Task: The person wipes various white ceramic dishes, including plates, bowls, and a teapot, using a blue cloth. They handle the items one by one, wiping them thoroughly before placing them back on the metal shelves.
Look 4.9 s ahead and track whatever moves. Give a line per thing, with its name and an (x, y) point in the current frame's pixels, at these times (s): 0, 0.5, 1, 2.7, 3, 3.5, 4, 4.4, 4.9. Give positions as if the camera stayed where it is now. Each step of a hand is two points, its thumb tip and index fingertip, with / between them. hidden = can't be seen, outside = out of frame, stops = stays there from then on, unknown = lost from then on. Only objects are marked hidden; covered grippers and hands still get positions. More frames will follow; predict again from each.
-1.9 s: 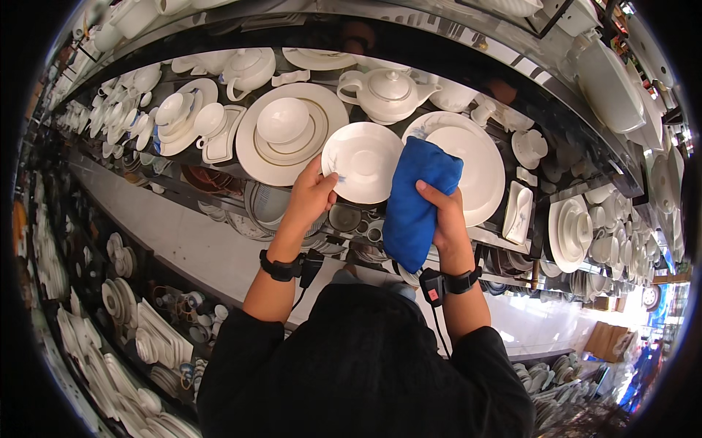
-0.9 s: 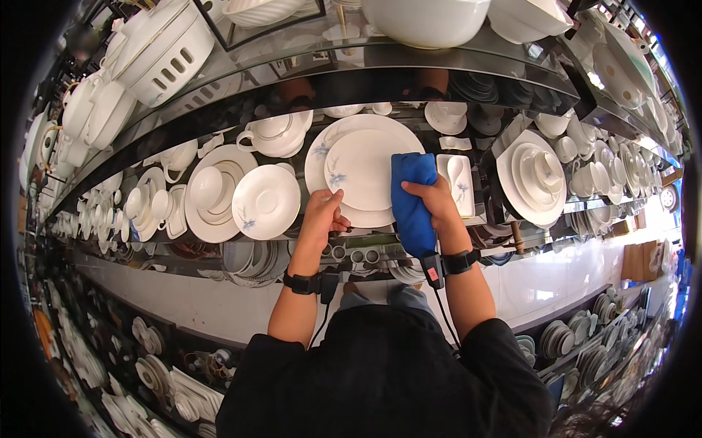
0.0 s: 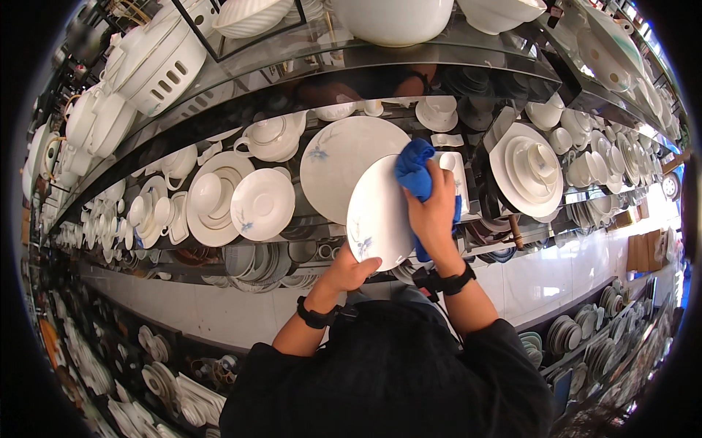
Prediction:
blue cloth: (416, 173) (401, 171) (372, 244) (444, 214) (431, 196) (364, 238) (380, 239) (419, 216) (426, 219)
medium white plate with blue flower: (381, 214) (366, 220) (360, 192) (365, 226) (370, 228) (356, 195) (353, 196) (356, 217) (352, 261)
left hand: (376, 263)/(380, 230) (365, 264)/(370, 230) (325, 224)/(345, 207) (339, 268)/(344, 225) (363, 277)/(370, 234) (292, 228)/(341, 206) (318, 222)/(339, 200) (342, 279)/(357, 233) (315, 311)/(358, 308)
right hand: (408, 193)/(422, 163) (405, 195)/(405, 167) (380, 257)/(356, 239) (430, 214)/(438, 195) (420, 212)/(439, 184) (364, 267)/(330, 241) (382, 258)/(364, 232) (420, 215)/(428, 195) (426, 237)/(402, 217)

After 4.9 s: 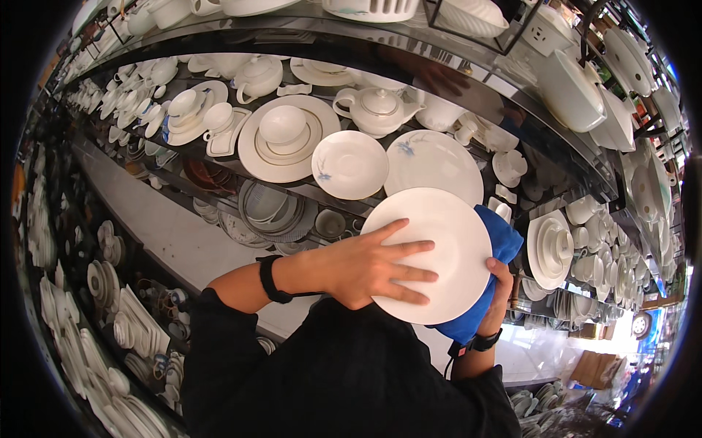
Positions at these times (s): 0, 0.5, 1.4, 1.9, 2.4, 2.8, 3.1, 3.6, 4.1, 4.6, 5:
blue cloth: (496, 246) (439, 226) (415, 211) (414, 210) (420, 212) (466, 245) (444, 187) (426, 193) (461, 172) (420, 155) (405, 176)
medium white plate with blue flower: (427, 255) (363, 189) (350, 164) stops
left hand: (370, 287)/(425, 297) (309, 183)/(318, 163) (317, 164)/(324, 157) (316, 164)/(324, 160) (304, 157)/(320, 162) (291, 213)/(309, 214) (391, 224)/(390, 213) (396, 214)/(378, 189) stops
right hand: (494, 260)/(472, 237) (430, 204)/(429, 181) (427, 192)/(417, 179) (426, 190)/(418, 178) (435, 192)/(420, 178) (476, 233)/(481, 214) (440, 204)/(456, 181) (423, 215)/(429, 184) (459, 175)/(466, 154) (418, 159)/(420, 137) (409, 197)/(397, 174)

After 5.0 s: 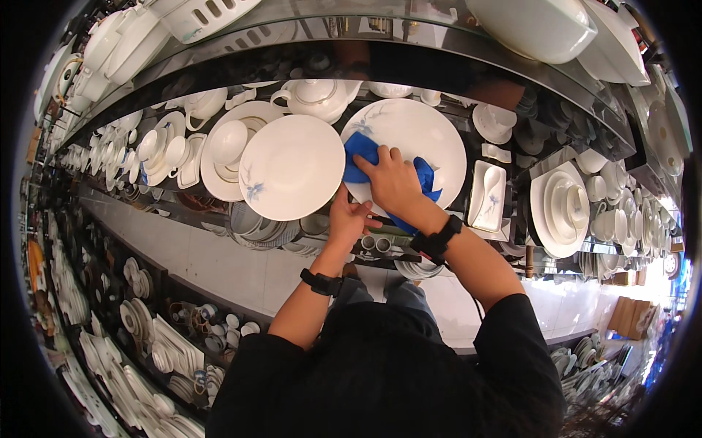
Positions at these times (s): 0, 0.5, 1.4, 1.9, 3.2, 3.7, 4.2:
blue cloth: (367, 160) (397, 139) (414, 194) (378, 191) (462, 210) (452, 197) (463, 199)
medium white plate with blue flower: (292, 168) (292, 168) (292, 168) (284, 168) (406, 169) (402, 163) (369, 165)
left hand: (370, 202)/(349, 178) (370, 202)/(349, 177) (268, 217)/(276, 205) (260, 185)/(261, 162) (364, 181)/(356, 157) (361, 174)/(352, 152) (381, 189)/(365, 164)
right hand: (377, 181)/(359, 160) (401, 150)/(388, 129) (427, 177)/(398, 166) (385, 172)/(369, 166) (466, 197)/(462, 184) (455, 182)/(452, 173) (467, 183)/(462, 171)

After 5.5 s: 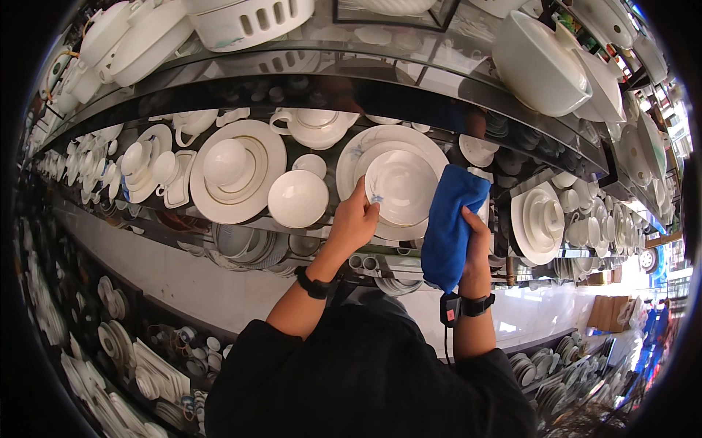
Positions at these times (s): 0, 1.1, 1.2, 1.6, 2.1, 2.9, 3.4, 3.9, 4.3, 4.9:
blue cloth: (451, 227) (432, 224) (404, 229) (352, 228) (433, 227) (484, 240) (484, 250) (466, 252) (427, 233) (513, 260)
small white bowl: (297, 198) (297, 198) (297, 198) (298, 196) (383, 181) (406, 174) stops
white ceramic spoon: (476, 210) (476, 210) (476, 210) (476, 210) hidden hidden (469, 203) (442, 194) (399, 192) (403, 190)
left hand: (377, 207)/(369, 179) (356, 246)/(351, 219) (317, 242)/(301, 214) (299, 229)/(289, 209) (374, 214)/(367, 193) (404, 214)/(401, 189) (453, 233)/(448, 225) (432, 227)/(427, 228) (395, 203)/(395, 207) (376, 210)/(371, 207)
right hand: (463, 207)/(449, 199) (446, 205)/(428, 197) (416, 211)/(396, 202) (362, 207)/(345, 201) (452, 210)/(432, 197) (500, 228)/(483, 215) (498, 235)/(480, 230) (486, 238)/(460, 229) (445, 213)/(418, 209) (531, 256)/(506, 236)

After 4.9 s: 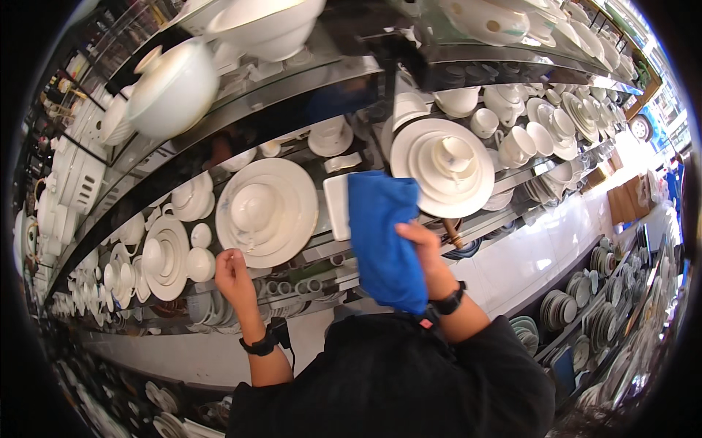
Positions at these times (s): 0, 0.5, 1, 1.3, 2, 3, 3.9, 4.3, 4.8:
blue cloth: (385, 239) (494, 176) (498, 176) (416, 214) (393, 221) (285, 313) (228, 279) (230, 303) (224, 307)
small white handleless cup: (453, 154) (453, 152) (446, 150) (358, 192) (340, 199) (312, 213) stops
white teacup with handle: (200, 264) (200, 264) (200, 264) (200, 264) (200, 264) (204, 264) (187, 290) (192, 300) (204, 317)
left hand: (240, 252)/(239, 250) (439, 172)/(440, 151) (435, 173)/(433, 163) (355, 214)/(353, 203) (347, 218)/(344, 210) (232, 269)/(187, 258) (210, 304)/(176, 266) (211, 311)/(197, 276) (201, 293)/(216, 292)
right hand: (400, 226)/(371, 215) (503, 152)/(483, 156) (508, 155)/(483, 155) (423, 191)/(399, 190) (400, 203)/(385, 197) (278, 320)/(281, 290) (219, 279)/(224, 258) (229, 309)/(213, 287) (220, 321)/(203, 316)

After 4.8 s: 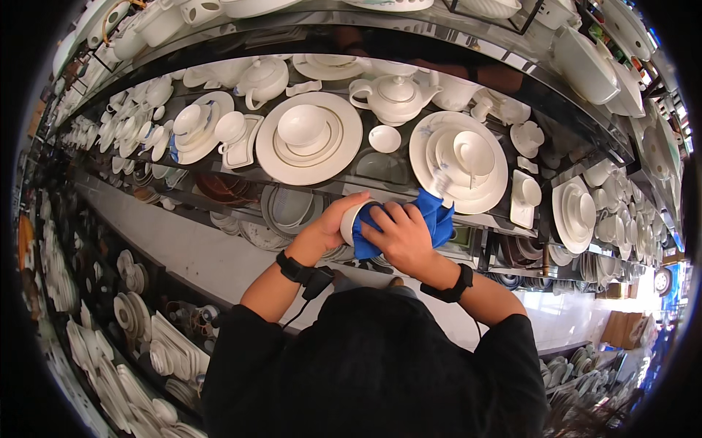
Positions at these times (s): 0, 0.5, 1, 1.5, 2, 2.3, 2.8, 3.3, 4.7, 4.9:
blue cloth: (406, 224) (388, 249) (382, 208) (385, 197) (386, 199) (391, 206) (390, 188) (397, 229) (428, 209) (425, 212)
white teacup with handle: (356, 223) (347, 221) (355, 229) (357, 212) (358, 216) (361, 209) (364, 207) (377, 200) (390, 167) (390, 167)
left hand: (365, 195)/(379, 203) (361, 237)/(344, 186) (366, 258)/(345, 194) (351, 230)/(350, 195) (345, 229)/(356, 194) (362, 226)/(355, 191) (353, 217)/(354, 190) (361, 211)/(352, 189) (363, 173)/(354, 168) (320, 169)/(297, 145)
right hand: (382, 236)/(366, 221) (382, 253)/(378, 225) (367, 228)/(370, 191) (380, 205)/(382, 182) (372, 224)/(372, 186) (373, 211)/(379, 188) (380, 197)/(389, 172) (390, 212)/(390, 196) (424, 202)/(425, 185) (434, 204)/(427, 189)

